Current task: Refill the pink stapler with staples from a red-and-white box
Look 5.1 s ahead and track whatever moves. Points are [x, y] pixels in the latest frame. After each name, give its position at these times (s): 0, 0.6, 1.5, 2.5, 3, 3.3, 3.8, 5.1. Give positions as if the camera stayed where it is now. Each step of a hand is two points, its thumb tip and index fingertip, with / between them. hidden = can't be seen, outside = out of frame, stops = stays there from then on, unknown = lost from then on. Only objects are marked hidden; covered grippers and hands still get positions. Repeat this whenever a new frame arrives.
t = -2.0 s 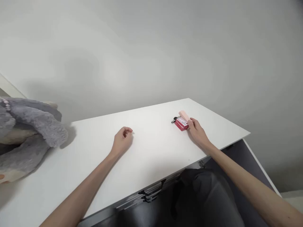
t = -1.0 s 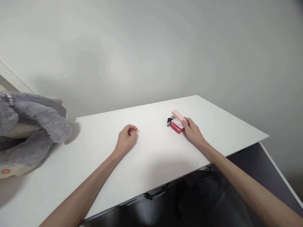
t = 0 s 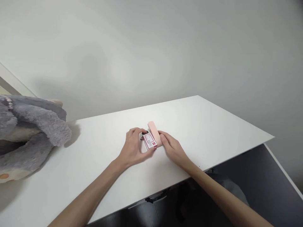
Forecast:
red-and-white staple box: [150, 141] [151, 141] [105, 156] [90, 164] [92, 162] [103, 154] [102, 149] [102, 149]
red-and-white staple box: hidden hidden hidden [74, 177] [77, 174] [92, 162] [94, 158] [92, 159]
small black and metal staple remover: [144, 134] [144, 134] [144, 134] [144, 134] [144, 134] [144, 134] [144, 134] [110, 132]
left hand: [152, 148]/[147, 134] [153, 150]/[147, 133] [112, 161]/[96, 145] [88, 175]/[77, 159] [96, 166]/[84, 152] [107, 159]/[95, 145] [108, 154]/[94, 138] [127, 139]/[116, 133]
right hand: [161, 135]/[155, 133] [162, 135]/[157, 133] [164, 137]/[158, 135] [163, 138]/[158, 136] [164, 138]/[158, 136] [163, 138]/[158, 135] [158, 144]/[157, 135] [160, 143]/[157, 135]

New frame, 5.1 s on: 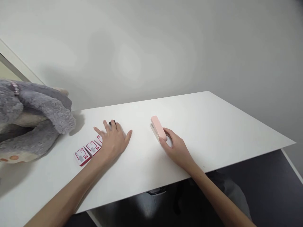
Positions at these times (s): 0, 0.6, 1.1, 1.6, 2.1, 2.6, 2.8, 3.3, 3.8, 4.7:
pink stapler: [159, 129] [157, 131] [155, 136] [157, 141] [158, 141] [158, 142] [158, 142] [158, 142] [156, 144] [155, 144]
small black and metal staple remover: [112, 124] [104, 127] stops
left hand: [129, 131]/[118, 124] [142, 134]/[139, 125] [148, 137]/[148, 135] [154, 145]/[148, 147] [154, 148]/[147, 149] [156, 153]/[153, 150] [156, 150]/[154, 149] [150, 149]/[155, 150] [149, 149]/[152, 151] [130, 132]/[126, 133]
right hand: [162, 138]/[160, 130] [165, 137]/[160, 131] [160, 141]/[157, 134] [158, 145]/[157, 141] [157, 144]/[157, 142] [158, 143]/[155, 140] [157, 144]/[155, 139] [157, 145]/[154, 141] [156, 148]/[153, 144] [155, 146]/[155, 142]

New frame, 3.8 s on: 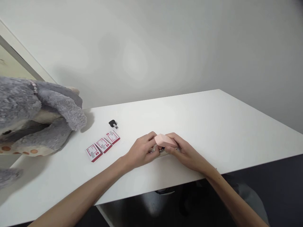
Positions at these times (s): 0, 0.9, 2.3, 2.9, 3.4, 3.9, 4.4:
pink stapler: [166, 142] [165, 142] [127, 118] stops
strip of silver staples: hidden hidden hidden [132, 136] [143, 110] [147, 107] [147, 107]
left hand: [158, 147]/[161, 149] [139, 129]/[134, 131] [132, 127]/[130, 132] [127, 122]/[136, 121] [142, 127]/[145, 129] [145, 137]/[140, 128] [147, 138]/[145, 128]
right hand: [166, 146]/[162, 142] [165, 144]/[164, 140] [132, 117]/[131, 110] [134, 137]/[131, 134] [144, 109]/[143, 114] [148, 106]/[146, 110] [149, 105]/[146, 110]

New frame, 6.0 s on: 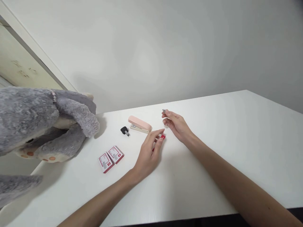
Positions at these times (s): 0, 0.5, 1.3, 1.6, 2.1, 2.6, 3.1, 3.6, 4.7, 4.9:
red-and-white staple box: [160, 137] [160, 144] [151, 150] [145, 145] [142, 141] [148, 133] [148, 127] [146, 125] [146, 122] [147, 123]
strip of silver staples: [164, 112] [164, 111] [161, 118] [159, 131] [154, 154] [156, 136] [159, 131] [159, 128] [159, 121] hidden
left hand: [161, 138]/[165, 131] [159, 131]/[157, 135] [154, 128]/[150, 139] [145, 122]/[142, 135] [141, 121]/[139, 131] [139, 118]/[143, 121] [145, 121]/[147, 119] [142, 119]/[145, 118] [146, 123]/[143, 120] [146, 123]/[144, 120]
right hand: [166, 110]/[162, 115] [167, 110]/[163, 114] [162, 116]/[159, 123] [160, 130]/[157, 135] [154, 156]/[153, 157] [157, 135]/[153, 142] [160, 129]/[157, 136] [158, 126]/[156, 132] [159, 117]/[158, 121] [160, 115]/[158, 115]

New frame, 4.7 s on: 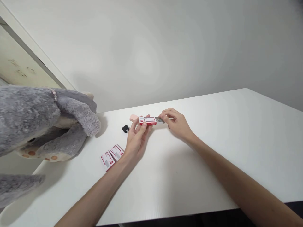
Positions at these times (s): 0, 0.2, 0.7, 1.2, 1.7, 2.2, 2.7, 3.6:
red-and-white staple box: [148, 120] [148, 121] [153, 122] [155, 123] [154, 123] [152, 122] [153, 123] [160, 136]
left hand: [148, 121]/[144, 118] [148, 121]/[145, 118] [151, 122]/[149, 117] [155, 126]/[152, 119] [154, 125]/[152, 119] [150, 123]/[150, 118] [153, 124]/[155, 121] [162, 133]/[157, 127]
right hand: [160, 115]/[159, 119] [161, 113]/[159, 113] [160, 116]/[157, 117] [160, 113]/[159, 116] [161, 113]/[157, 117] [161, 116]/[156, 116] [160, 117]/[155, 116] [183, 134]/[178, 138]

